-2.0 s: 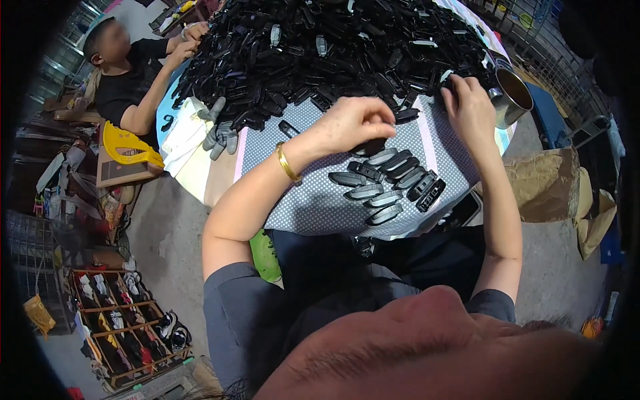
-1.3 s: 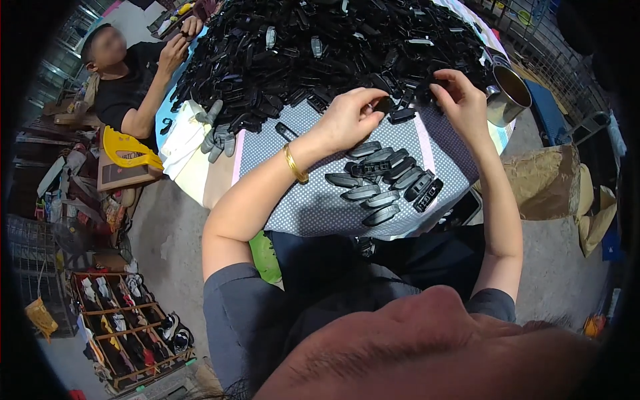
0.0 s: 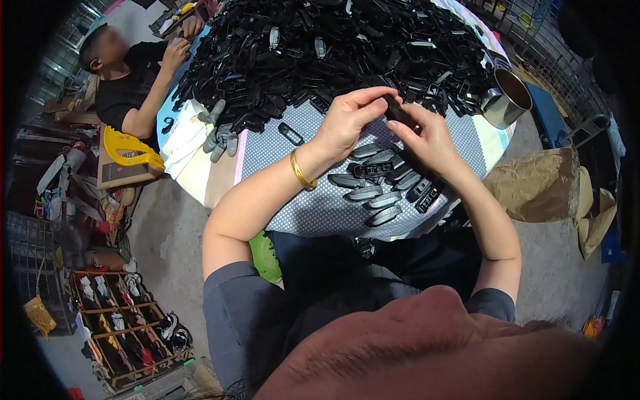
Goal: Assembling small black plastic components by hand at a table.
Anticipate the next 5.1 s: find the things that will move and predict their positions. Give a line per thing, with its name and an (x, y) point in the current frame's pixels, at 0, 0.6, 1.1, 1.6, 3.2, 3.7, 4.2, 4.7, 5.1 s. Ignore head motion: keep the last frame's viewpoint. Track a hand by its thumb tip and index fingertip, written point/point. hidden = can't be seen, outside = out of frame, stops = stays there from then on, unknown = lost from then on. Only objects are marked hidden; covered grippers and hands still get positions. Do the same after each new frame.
black oval plastic shell: (397, 111) (377, 148) hidden hidden hidden hidden hidden hidden hidden
black oval plastic shell: hidden (429, 106) (424, 99) (422, 109) (397, 120) (393, 124) (394, 146) stops
black plastic oval frame: hidden hidden (399, 119) (384, 109) hidden hidden hidden hidden hidden
black oval plastic shell: hidden hidden hidden hidden hidden hidden (428, 121) (411, 109) (401, 110)
left hand: (382, 102)/(392, 90) (397, 140)/(398, 131) (390, 123)/(395, 118) (386, 116)/(389, 103) (391, 111)/(405, 108) (400, 130)/(406, 99) (400, 142)/(402, 131) (386, 116)/(387, 101) (392, 119)/(397, 102)
right hand: (390, 123)/(396, 113) (431, 113)/(436, 104) (423, 106)/(425, 96) (409, 115)/(409, 106) (388, 137)/(398, 135) (391, 135)/(390, 121) (427, 125)/(427, 110) (408, 121)/(406, 101) (402, 122)/(401, 102)

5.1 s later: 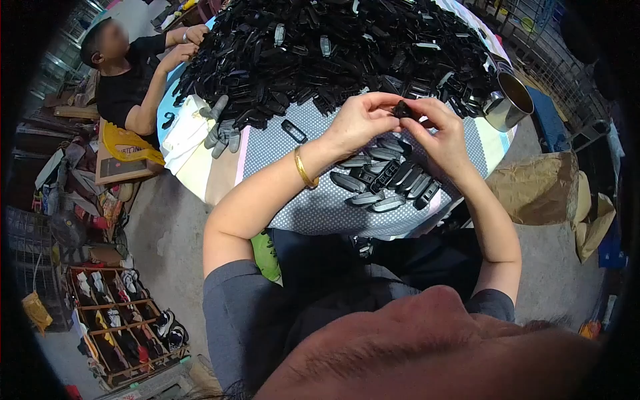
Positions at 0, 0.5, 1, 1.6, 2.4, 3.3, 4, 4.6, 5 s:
black oval plastic shell: (404, 110) (402, 106) (403, 113) (390, 121) (382, 137) stops
black oval plastic shell: hidden hidden hidden hidden (410, 104) (365, 88) (363, 91) (348, 149) (356, 145)
left hand: (395, 119)/(399, 102) (391, 113)/(394, 98) (390, 108)/(398, 97) (398, 131)/(405, 97) (394, 114)/(391, 96) (357, 94)/(359, 84) (350, 86)/(360, 76) (355, 134)/(351, 123) (350, 103)/(346, 87)
right hand: (404, 122)/(404, 102) (405, 122)/(406, 100) (393, 126)/(401, 107) (417, 121)/(418, 94) (418, 114)/(420, 109) (377, 87)/(367, 77) (360, 110)/(361, 102) (363, 124)/(361, 107) (373, 112)/(362, 91)

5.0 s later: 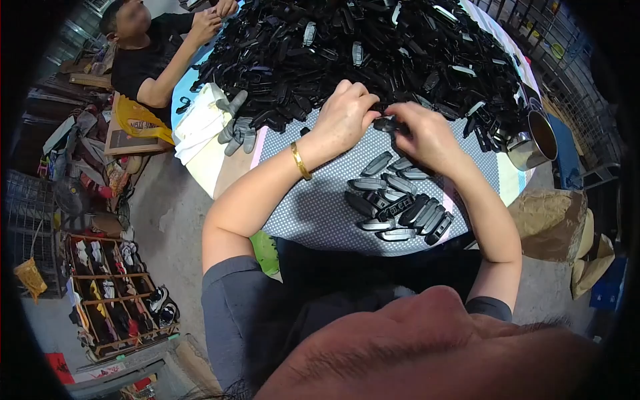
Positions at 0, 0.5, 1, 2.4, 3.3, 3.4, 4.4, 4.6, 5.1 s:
black oval plastic shell: (387, 125) (406, 105) (392, 101) (408, 162) stops
black oval plastic shell: hidden hidden hidden (433, 126) (425, 107) (425, 108) (397, 104) (396, 107) (393, 111)
left hand: (377, 117)/(375, 100) (377, 99)/(394, 100) (383, 106)/(385, 96) (401, 157)/(405, 140) (386, 121)/(391, 112) (388, 122)/(393, 111) (391, 111)/(396, 93) (384, 100)/(394, 89) (385, 102)/(395, 93)
right hand: (398, 132)/(391, 108) (402, 115)/(405, 100) (404, 107)/(394, 100) (431, 140)/(440, 127) (421, 111)/(414, 77) (419, 111)/(412, 78) (399, 111)/(406, 105) (392, 119)/(399, 108) (390, 130)/(395, 111)

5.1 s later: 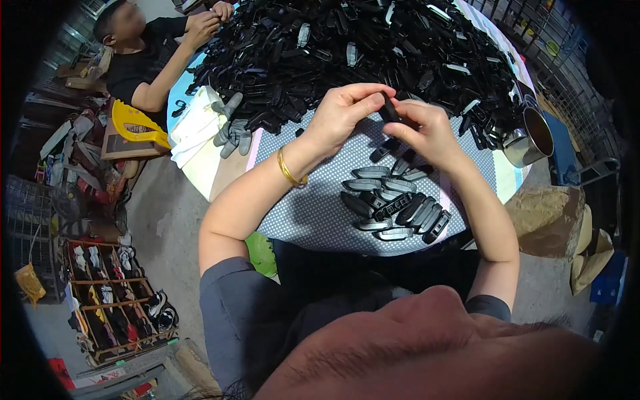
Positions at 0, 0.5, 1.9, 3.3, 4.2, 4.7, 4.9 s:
black oval plastic shell: (388, 110) (394, 169) stops
black oval plastic shell: hidden (401, 123) (389, 113) (426, 170) stops
black oval plastic shell: hidden hidden hidden hidden (401, 123) (393, 110) (391, 110)
black plastic oval frame: hidden hidden hidden (373, 116) (375, 111) (385, 105) (385, 106)
left hand: (380, 102)/(390, 93) (368, 122)/(354, 112) (374, 104)/(384, 91) (365, 122)/(370, 108) (369, 116)/(385, 103) (383, 119)/(388, 100) (385, 118)/(387, 100)
right hand: (386, 129)/(391, 111) (405, 132)/(402, 114) (379, 128)/(386, 112) (447, 89)/(443, 69) (406, 137)/(397, 123) (399, 112)/(397, 101) (398, 117)/(394, 104)

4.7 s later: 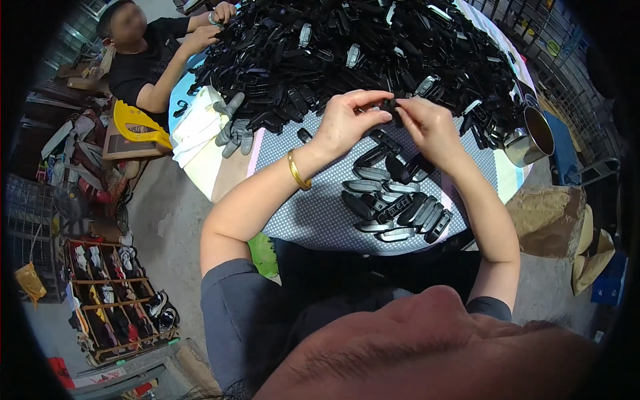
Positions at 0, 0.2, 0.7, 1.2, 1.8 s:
black oval plastic shell: (394, 110) (393, 110) (392, 110) (403, 134) (414, 161)
left hand: (384, 119)/(389, 100) (386, 118)/(388, 100) (376, 99)/(387, 90) (405, 182)/(423, 149) (365, 122)/(364, 107)
right hand: (400, 112)/(398, 101) (399, 117)/(395, 104) (383, 126)/(388, 114) (454, 90)/(449, 73) (442, 87)/(446, 63)

